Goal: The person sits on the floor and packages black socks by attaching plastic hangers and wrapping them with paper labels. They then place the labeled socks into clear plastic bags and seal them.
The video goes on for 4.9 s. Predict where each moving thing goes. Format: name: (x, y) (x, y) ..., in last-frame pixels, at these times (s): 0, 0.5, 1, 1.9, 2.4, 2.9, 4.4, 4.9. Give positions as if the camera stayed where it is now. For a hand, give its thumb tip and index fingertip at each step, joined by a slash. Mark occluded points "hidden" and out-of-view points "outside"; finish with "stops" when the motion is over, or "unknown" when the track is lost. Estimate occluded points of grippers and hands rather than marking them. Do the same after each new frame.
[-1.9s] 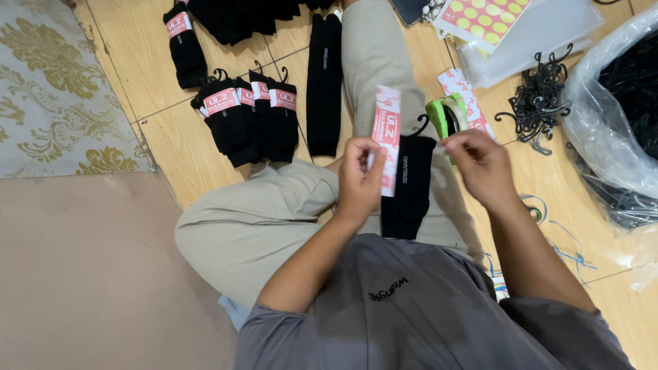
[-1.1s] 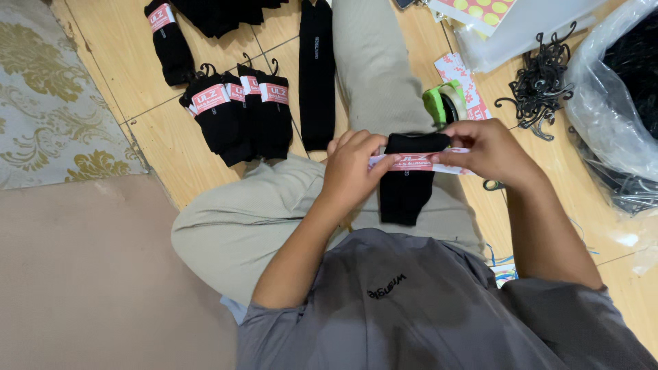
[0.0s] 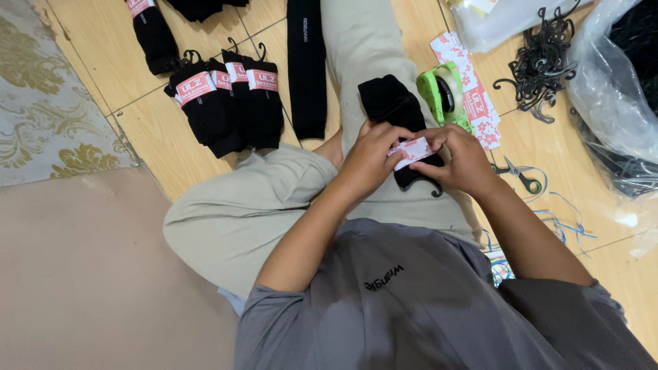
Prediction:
black sock pair with hanger: (399, 125) (398, 128) (399, 124) (239, 100) (233, 106) stops
pink paper label: (410, 152) (413, 147) (417, 146) (239, 87) (225, 83) stops
black sock pair: (306, 62) (306, 62) (306, 62) (312, 63) (284, 60) (414, 141) (414, 185) (413, 188)
black plastic hanger: hidden hidden hidden hidden hidden hidden (392, 131) (415, 117)
left hand: (406, 154)/(413, 137) (404, 155)/(413, 134) (407, 152)/(416, 136) (219, 94)/(192, 84) (296, 110)/(298, 100) (407, 208)/(411, 211) (417, 179)/(416, 148) (437, 181)/(423, 136)
right hand: (409, 162)/(435, 149) (472, 127)/(470, 129) (425, 145)/(436, 124) outside (293, 24)/(296, 13) (432, 63)/(450, 50) (412, 127)/(403, 131) (471, 125)/(491, 114)

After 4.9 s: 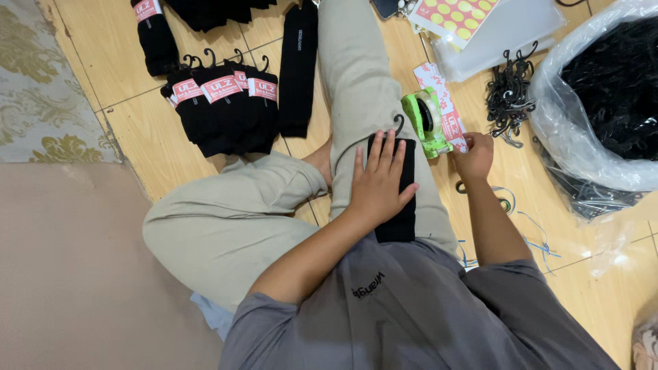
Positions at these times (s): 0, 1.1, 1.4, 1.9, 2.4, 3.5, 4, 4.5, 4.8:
black sock pair: (394, 190) (394, 189) (414, 132) (388, 131) (387, 135) (375, 113) (229, 111) (234, 117) (234, 117)
black plastic hanger: (397, 125) (401, 127) (453, 170) (411, 193) (411, 191) hidden (226, 65) stops
pink paper label: (448, 118) (394, 165) (396, 161) (400, 156) (400, 159) hidden (227, 96) stops
black sock pair: (297, 70) (297, 70) (297, 70) (297, 70) (297, 70) (297, 70) (292, 84) (403, 122) (405, 162)
left hand: (416, 185)/(403, 143) (383, 161)/(373, 143) (385, 138)/(393, 139) (375, 169)/(381, 166) (384, 158)/(390, 151) (352, 144)/(358, 127) (235, 113)/(207, 100) (370, 206)/(378, 191) (387, 134)/(418, 158)
right hand: (447, 145)/(465, 137) (410, 163)/(409, 141) (437, 143)/(445, 138) (401, 165)/(398, 156) (423, 143)/(443, 138) (376, 59)/(379, 53) (301, 33)/(292, 26) (430, 48)/(440, 30) (443, 107)/(455, 100)

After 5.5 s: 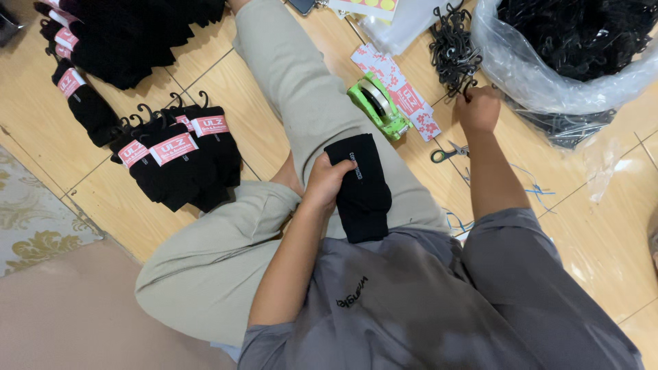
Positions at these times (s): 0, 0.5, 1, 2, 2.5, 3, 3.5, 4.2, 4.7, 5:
black sock pair: (360, 188) (361, 188) (361, 190) (357, 193) (357, 195) (356, 192) (355, 196) (351, 201) (351, 203) (357, 193)
black plastic hanger: (468, 90) (480, 76) (455, 112) (316, 140) (359, 126) (351, 126) stops
pink paper label: hidden hidden hidden hidden hidden (410, 93) (410, 98) (416, 106) (380, 117) (358, 162)
left hand: (359, 161)/(356, 153) (358, 163)/(356, 154) (355, 166)/(354, 153) (363, 198)/(356, 165) (358, 205)/(352, 167) (386, 183)/(363, 140) (385, 184)/(361, 140) (382, 187)/(358, 144) (304, 177)/(266, 149) (342, 165)/(325, 139)
right hand: (464, 96)/(469, 94) (493, 80)/(492, 76) (462, 118)/(459, 116) (343, 133)/(333, 129) (377, 104)/(367, 103) (420, 116)/(430, 103) (421, 119)/(425, 112) (426, 123)/(425, 110) (402, 122)/(391, 112) (378, 155)/(367, 131)

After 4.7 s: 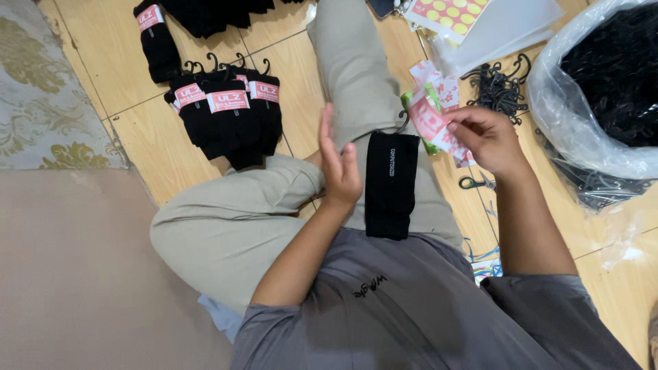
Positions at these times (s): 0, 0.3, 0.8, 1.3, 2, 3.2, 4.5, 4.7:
black sock pair: (391, 185) (391, 184) (397, 111) (389, 136) (388, 134) (207, 104) hidden hidden
black plastic hanger: (402, 121) (403, 121) (430, 170) (412, 195) (413, 191) (184, 67) hidden hidden
pink paper label: (430, 120) (397, 157) (397, 161) (398, 165) (401, 159) (198, 88) hidden hidden
stack of clear plastic bags: (499, 36) (499, 36) (499, 36) (499, 36) (499, 36) (484, 24) (247, 86) (190, 88)
left hand: (355, 148)/(327, 114) (383, 155)/(373, 127) (388, 149)/(390, 157) (373, 170)/(380, 169) (391, 167)/(396, 153) (212, 100)/(169, 105) (266, 109)/(262, 89) (224, 108)/(198, 90)
right hand: (449, 130)/(443, 118) (417, 156)/(413, 132) (427, 146)/(414, 142) (398, 176)/(397, 166) (448, 151)/(447, 152) (454, 65)/(470, 53) (296, 157)/(288, 159) (273, 153)/(261, 143)

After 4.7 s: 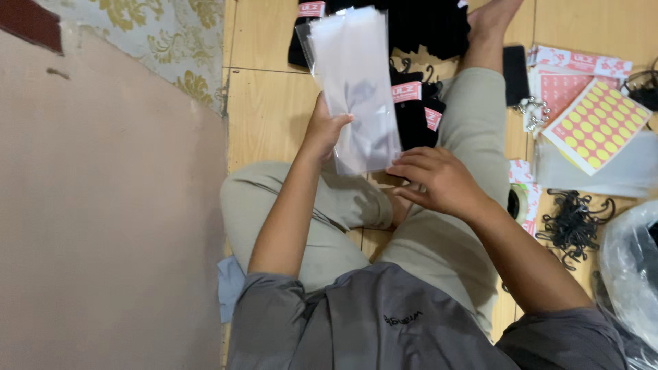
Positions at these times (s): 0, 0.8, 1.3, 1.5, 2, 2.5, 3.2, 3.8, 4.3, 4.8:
black sock pair: hidden (439, 136) (433, 249) (425, 241) (419, 230) (418, 231) (427, 211) (452, 234) (424, 197) (466, 256)
black plastic hanger: hidden (459, 85) (423, 218) (423, 212) (423, 200) (423, 190) hidden hidden hidden hidden
pink paper label: hidden (439, 131) (422, 256) (421, 235) (419, 223) (418, 226) (417, 195) hidden hidden (462, 232)
stack of clear plastic bags: (353, 92) (338, 114) stops
clear plastic bag: hidden (322, 81) (392, 147) (392, 164) (387, 164) (411, 176) (407, 179) (429, 215) (424, 197) (466, 252)
left hand: (354, 118)/(340, 93) (332, 117)/(328, 118) (367, 144)/(374, 161) (375, 157)/(380, 166) (398, 176)/(392, 177) (427, 201)/(423, 188) (432, 198)/(426, 195) (405, 209)/(448, 200) (421, 200)/(465, 216) (466, 225)/(464, 221)
right hand: (395, 182)/(391, 169) (453, 127)/(453, 121) (431, 239)/(454, 227) (426, 215)/(448, 187) (423, 213)/(446, 183) (421, 222)/(428, 206) (427, 214)/(434, 186) (446, 205)/(472, 165) (461, 225)/(484, 189) (467, 204)/(479, 193)

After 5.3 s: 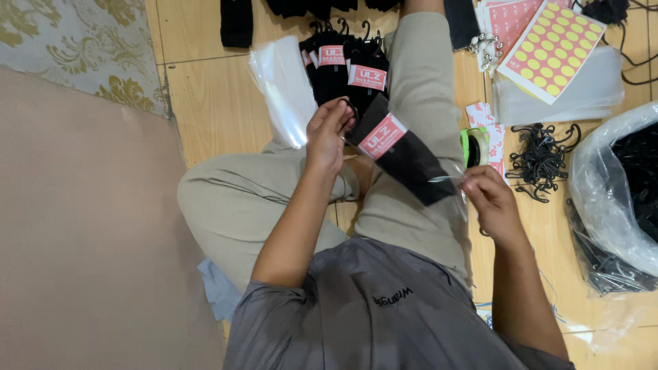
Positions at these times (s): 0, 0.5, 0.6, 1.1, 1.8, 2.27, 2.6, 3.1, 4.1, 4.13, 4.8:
black sock pair: (403, 154) (430, 195) (434, 196) (438, 192) (434, 176) (204, 93) stops
black plastic hanger: (347, 106) (435, 251) (438, 252) (468, 234) (260, 133) (157, 83) stops
pink paper label: (382, 137) (429, 225) (433, 226) (454, 214) (271, 130) (181, 88) stops
clear plastic bag: (406, 156) (432, 183) (436, 186) (436, 188) (435, 171) (204, 93) stops
clear plastic bag: hidden hidden hidden hidden hidden hidden (275, 85) (299, 95) (339, 134) (339, 138) (354, 133)
labeled black sock pair: (366, 90) (366, 90) (366, 90) (366, 90) (366, 90) (362, 97) (363, 97) (364, 147) (382, 201) (382, 201) (372, 203)
left hand: (353, 109)/(353, 103) (436, 150)/(435, 141) (428, 142)/(434, 136) (420, 160)/(414, 150) (428, 193)/(438, 152) (280, 109)/(267, 93) (276, 111)/(266, 111) (271, 86)/(281, 97) (324, 141)/(325, 145) (330, 144)/(330, 147) (369, 165)/(367, 155)
right hand: (471, 183)/(464, 188) (460, 141)/(453, 146) (465, 139)/(461, 139) (487, 163)/(497, 158) (437, 175)/(448, 137) (372, 88)/(392, 88) (368, 84)/(388, 86) (373, 139)/(395, 101) (381, 182)/(395, 139) (381, 182)/(396, 137) (382, 173)/(380, 173)

